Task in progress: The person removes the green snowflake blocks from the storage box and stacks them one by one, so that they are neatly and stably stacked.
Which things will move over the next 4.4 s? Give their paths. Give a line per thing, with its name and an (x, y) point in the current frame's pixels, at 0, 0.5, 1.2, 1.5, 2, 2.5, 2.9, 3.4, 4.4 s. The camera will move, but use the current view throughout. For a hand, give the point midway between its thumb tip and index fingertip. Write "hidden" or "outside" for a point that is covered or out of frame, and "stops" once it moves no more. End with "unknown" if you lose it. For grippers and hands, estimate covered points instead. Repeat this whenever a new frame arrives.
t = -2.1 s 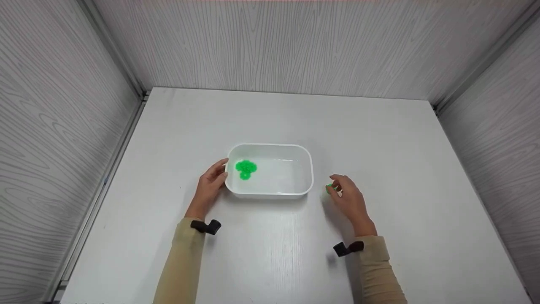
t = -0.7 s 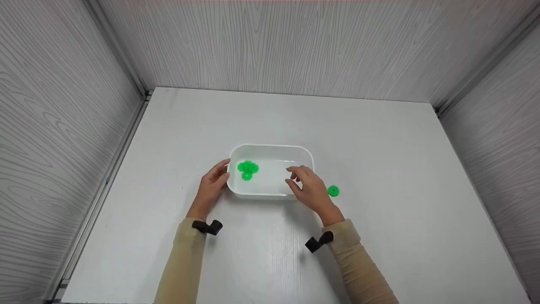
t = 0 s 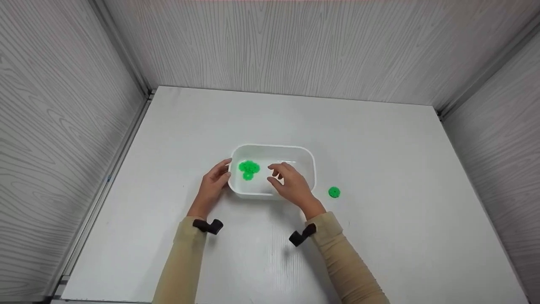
green snowflake block: (255, 168) (255, 168) (255, 168) (255, 168) (255, 167) (254, 167) (254, 162) (254, 161) (271, 164)
right hand: (265, 170) (259, 168) (250, 163) (249, 163) (250, 164) (251, 163) (250, 159) (250, 158) (266, 160)

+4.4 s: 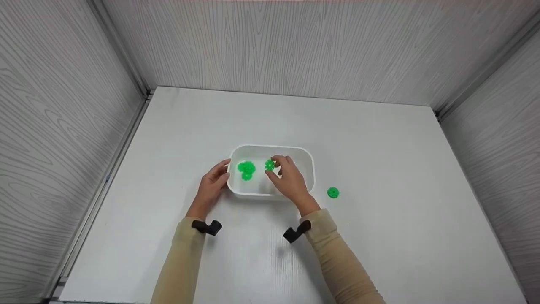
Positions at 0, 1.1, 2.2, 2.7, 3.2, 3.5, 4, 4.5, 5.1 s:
green snowflake block: (270, 165) (293, 172) (328, 181) (338, 185) (336, 191) stops
right hand: (265, 161) (288, 168) (323, 177) (333, 181) (332, 187) (331, 186) (330, 187) (331, 188) (325, 187)

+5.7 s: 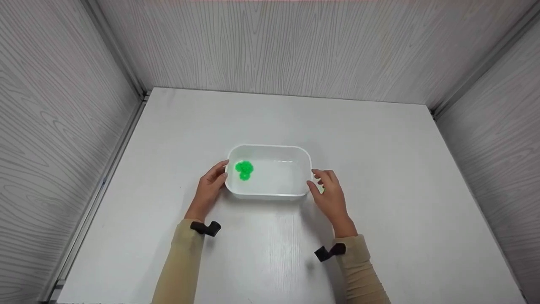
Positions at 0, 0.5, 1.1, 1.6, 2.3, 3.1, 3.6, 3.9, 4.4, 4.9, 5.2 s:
right hand: (306, 173) (286, 169) (265, 168) (257, 167) (247, 163) (243, 160) (241, 161) stops

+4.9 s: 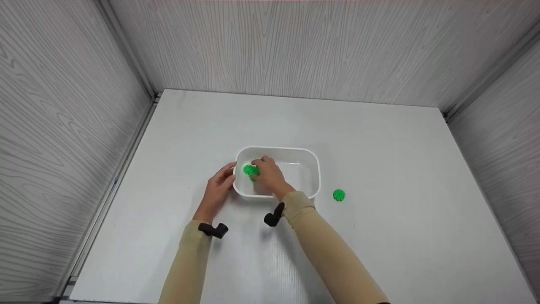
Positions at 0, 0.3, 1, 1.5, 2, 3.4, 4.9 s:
green snowflake block: (254, 170) (255, 169) (255, 167) (256, 167) (260, 168) (275, 172) (299, 181)
right hand: (248, 166) (248, 165) (247, 164) (249, 163) (255, 164) (269, 167) (293, 177)

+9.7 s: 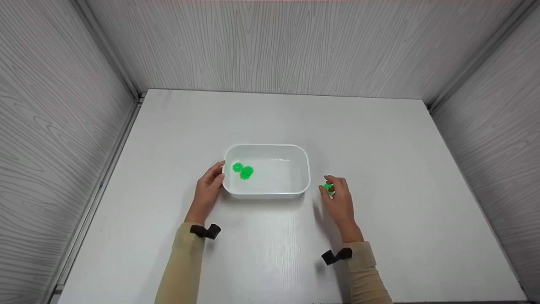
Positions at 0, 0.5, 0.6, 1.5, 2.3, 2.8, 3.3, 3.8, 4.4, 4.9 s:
right hand: (318, 178) (309, 178) (308, 177) (289, 174) (276, 167) (267, 164) (260, 161) (251, 160) (244, 161) (243, 164)

